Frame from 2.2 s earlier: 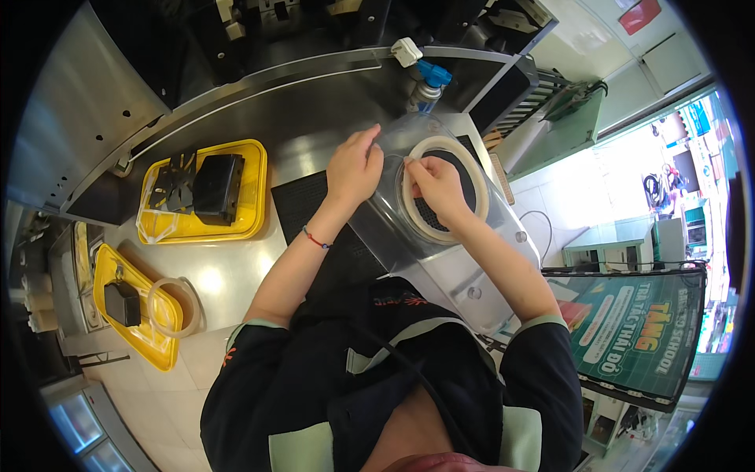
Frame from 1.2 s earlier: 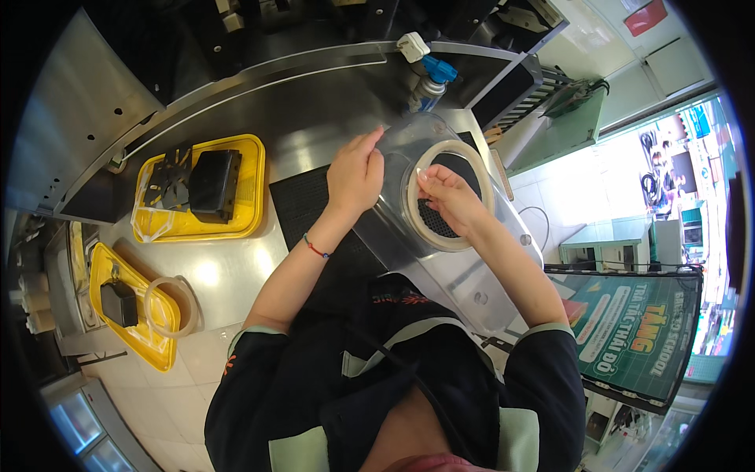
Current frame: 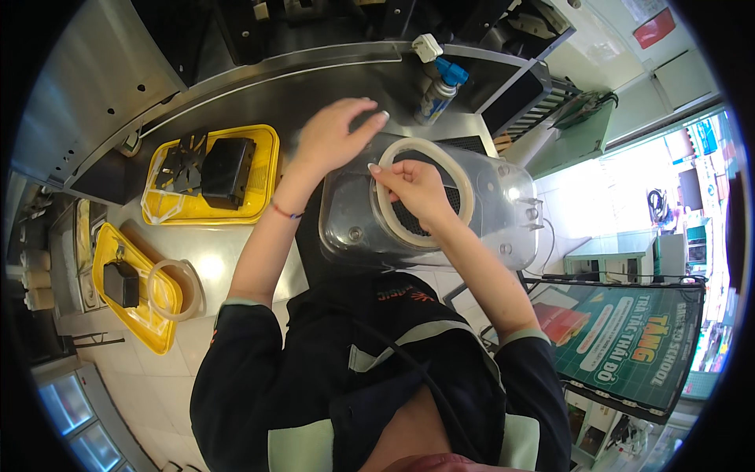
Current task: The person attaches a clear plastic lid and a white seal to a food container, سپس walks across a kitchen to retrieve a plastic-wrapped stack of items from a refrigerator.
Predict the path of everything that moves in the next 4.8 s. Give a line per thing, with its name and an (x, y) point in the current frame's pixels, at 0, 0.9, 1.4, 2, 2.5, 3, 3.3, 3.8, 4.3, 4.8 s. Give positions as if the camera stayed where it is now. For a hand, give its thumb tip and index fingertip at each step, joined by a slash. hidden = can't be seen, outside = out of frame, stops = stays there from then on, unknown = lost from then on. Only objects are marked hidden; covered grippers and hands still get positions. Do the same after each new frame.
white rubber seal ring: (425, 192) (427, 195) (424, 199) (422, 200) (422, 200) (424, 200) (422, 200) (413, 191) (423, 205) (425, 212)
left hand: (380, 119)/(370, 110) (377, 130)/(371, 140) (367, 136)/(361, 148) (362, 136)/(357, 146) (363, 137)/(356, 147) (362, 136)/(355, 147) (363, 136)/(356, 148) (347, 142)/(338, 156) (361, 224)/(331, 214) (361, 177)/(346, 187)
right hand: (374, 168)/(381, 180) (387, 170)/(387, 183) (389, 172)/(392, 182) (382, 178)/(383, 187) (383, 189)/(385, 203) (399, 161)/(403, 173) (399, 162)/(398, 170) (377, 160)/(376, 166) (377, 191)/(382, 203) (378, 176)/(389, 200)

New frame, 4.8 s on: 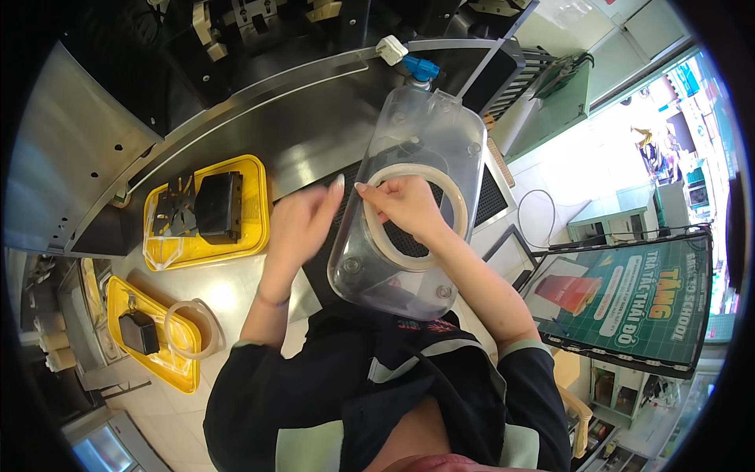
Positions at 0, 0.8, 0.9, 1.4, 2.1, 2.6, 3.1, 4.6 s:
left hand: (343, 196)/(331, 208) (375, 152)/(368, 147) (374, 152)/(368, 148) (376, 154)/(369, 148) (374, 155)/(369, 150) (375, 156)/(369, 151) (372, 155)/(368, 152) (446, 115)/(424, 86)
right hand: (360, 191)/(376, 211) (378, 200)/(384, 212) (381, 201)/(384, 211) (384, 206)/(385, 209) (388, 171)/(388, 187) (396, 178)/(396, 189) (408, 169)/(403, 182) (423, 160)/(415, 171)

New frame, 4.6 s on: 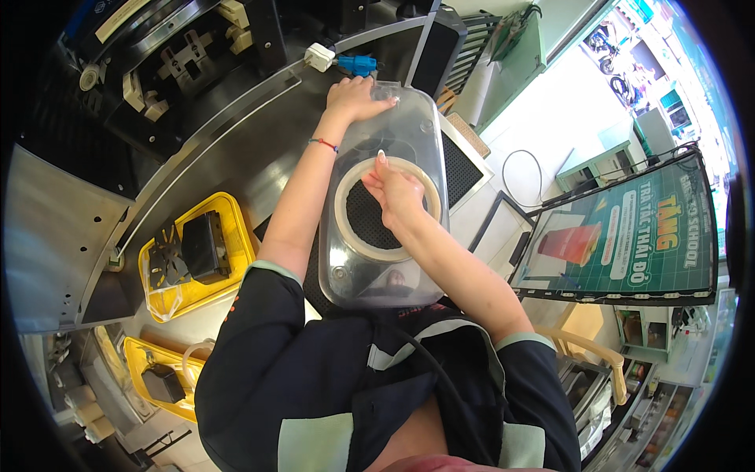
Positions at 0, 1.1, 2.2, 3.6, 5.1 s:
clear plastic dispenser tank: (383, 198) (387, 196) (479, 207) (425, 353) (447, 259)
white rubber seal ring: (387, 209) (381, 205) (406, 241) (420, 341) (480, 235)
left hand: (394, 103)/(368, 81) (426, 209)/(420, 217) (396, 260)/(386, 243) (388, 457)/(365, 436) (421, 334)/(429, 318)
right hand: (378, 153)/(374, 166) (446, 260)/(443, 232) (540, 263)/(517, 222) (528, 241)/(516, 238) (452, 332)/(456, 328)

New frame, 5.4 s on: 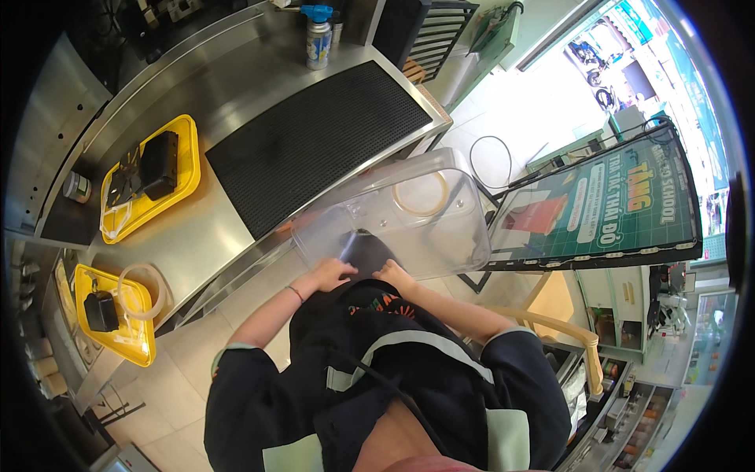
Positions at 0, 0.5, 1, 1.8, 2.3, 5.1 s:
clear plastic dispenser tank: (395, 218) (423, 247) (469, 245) hidden hidden hidden
white rubber seal ring: (420, 191) (429, 228) (515, 178) hidden hidden hidden
left hand: (350, 277)/(362, 262) (389, 206)/(382, 201) (309, 191)/(310, 157) unknown
right hand: (379, 286)/(378, 282) (405, 303)/(397, 298) (422, 347)/(508, 341) unknown

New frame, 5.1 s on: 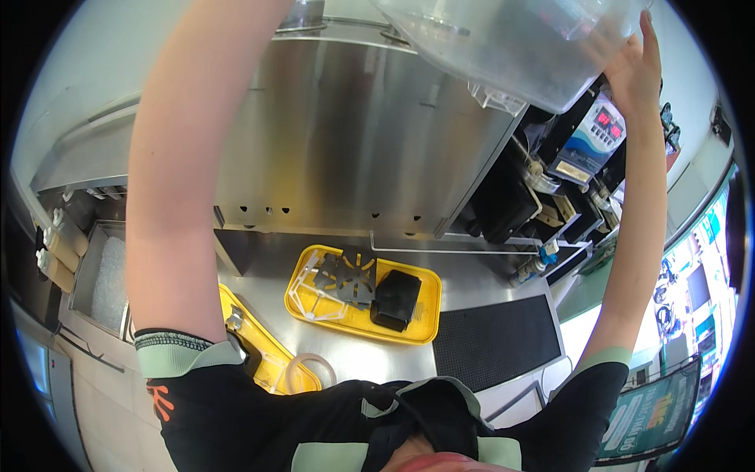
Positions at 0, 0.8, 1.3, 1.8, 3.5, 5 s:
clear plastic dispenser tank: (513, 41) (538, 16) (530, 24) (614, 26) (499, 7) (541, 79)
white rubber seal ring: hidden (440, 20) (444, 27) (444, 26) (423, 35) hidden
right hand: (649, 25)/(610, 11) (613, 36)/(575, 22) (611, 32)/(573, 25) (625, 50)/(570, 26) (590, 58)/(540, 48) (564, 116)/(543, 96)

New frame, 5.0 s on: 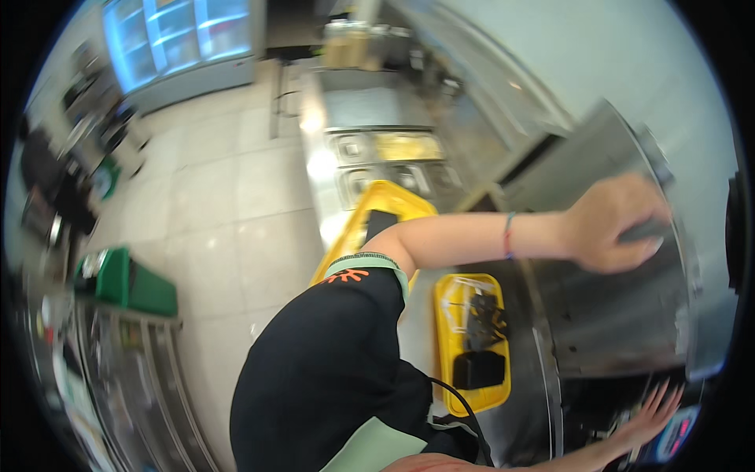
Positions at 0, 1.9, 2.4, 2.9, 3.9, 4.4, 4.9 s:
right hand: (678, 397)/(683, 378) (197, 82)/(194, 80) (173, 57)/(173, 55) (185, 43)/(187, 39) (108, 82)/(104, 84) (85, 105)/(79, 111) (122, 119)/(126, 119)

